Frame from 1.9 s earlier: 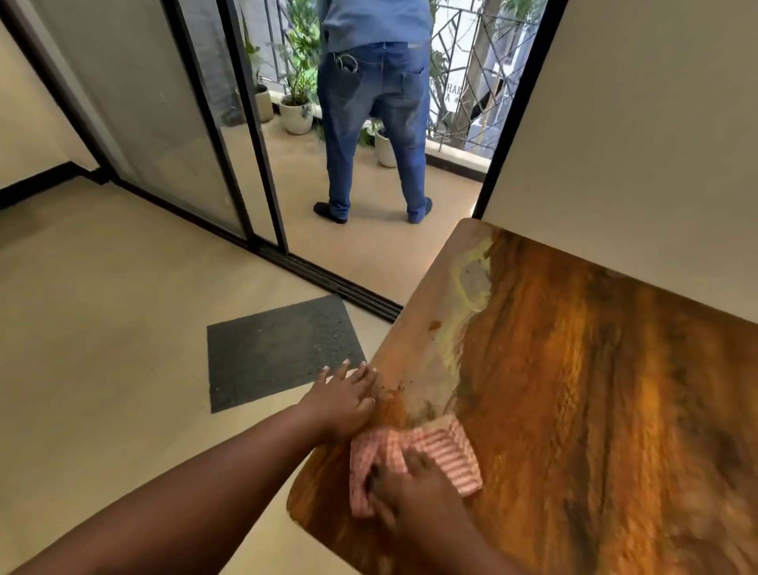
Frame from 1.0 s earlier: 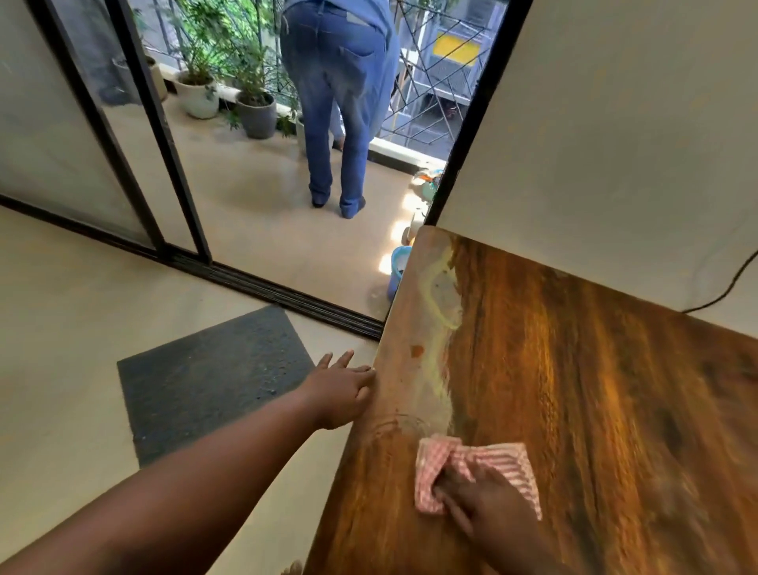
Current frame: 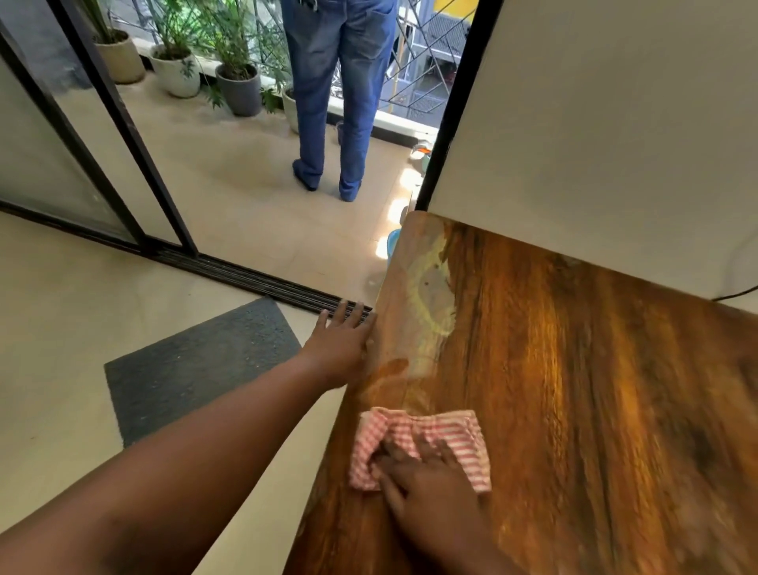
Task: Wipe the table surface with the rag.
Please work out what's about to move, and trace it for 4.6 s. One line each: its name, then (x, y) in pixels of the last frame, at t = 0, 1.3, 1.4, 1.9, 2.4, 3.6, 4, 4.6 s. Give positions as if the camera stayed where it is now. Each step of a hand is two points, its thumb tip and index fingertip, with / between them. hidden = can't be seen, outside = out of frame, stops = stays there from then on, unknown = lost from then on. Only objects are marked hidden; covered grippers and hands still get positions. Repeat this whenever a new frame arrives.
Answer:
red and white checkered rag: (420, 446) (463, 306) (437, 293) (467, 289) (472, 264) (438, 216) (434, 235) (454, 244)
left hand: (366, 339)/(373, 306) (369, 308)/(344, 265) (363, 310)/(333, 271) (399, 282)/(392, 267) (413, 279)/(394, 239) (409, 284)/(387, 245) (410, 286)/(388, 247) (413, 284)/(384, 242)
right hand: (376, 475)/(369, 460) (426, 306)/(420, 304) (396, 296)/(391, 293) (430, 288)/(423, 282) (438, 263)/(431, 258) (413, 224)/(406, 218) (418, 236)/(409, 233) (438, 254)/(429, 242)

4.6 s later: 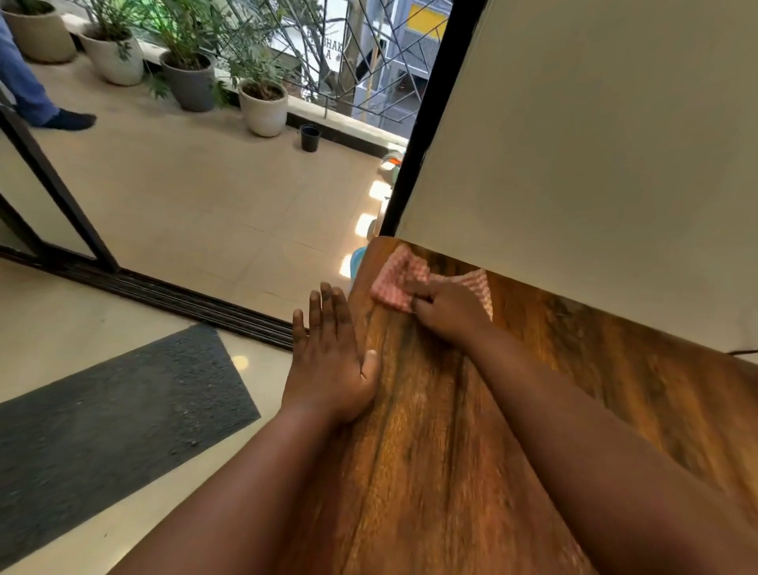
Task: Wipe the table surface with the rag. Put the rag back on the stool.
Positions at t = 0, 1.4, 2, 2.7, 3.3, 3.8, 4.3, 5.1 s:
red and white checkered rag: (431, 285) (408, 420) outside outside hidden hidden hidden hidden
left hand: (373, 347)/(332, 286) (352, 351)/(327, 307) outside/(203, 539) outside unknown
right hand: (409, 297)/(397, 279) (352, 441)/(345, 418) outside outside unknown

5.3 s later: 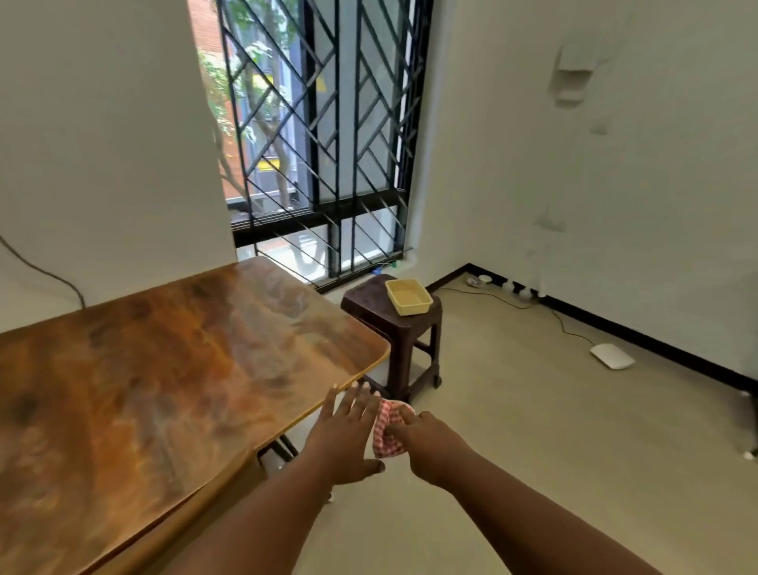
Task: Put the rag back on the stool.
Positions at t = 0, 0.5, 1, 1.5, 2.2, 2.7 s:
red and white checkered rag: (392, 428) (448, 350) (451, 283) (428, 251) (409, 286) (407, 292)
left hand: (384, 460)/(377, 390) (450, 373)/(442, 326) (444, 284)/(446, 269) (419, 243)/(425, 235) (398, 279)/(402, 277) (398, 294)/(397, 286)
right hand: (413, 446)/(385, 417) (456, 363)/(439, 332) (455, 289)/(446, 281) (426, 267)/(434, 253) (416, 289)/(412, 290) (402, 299)/(405, 300)

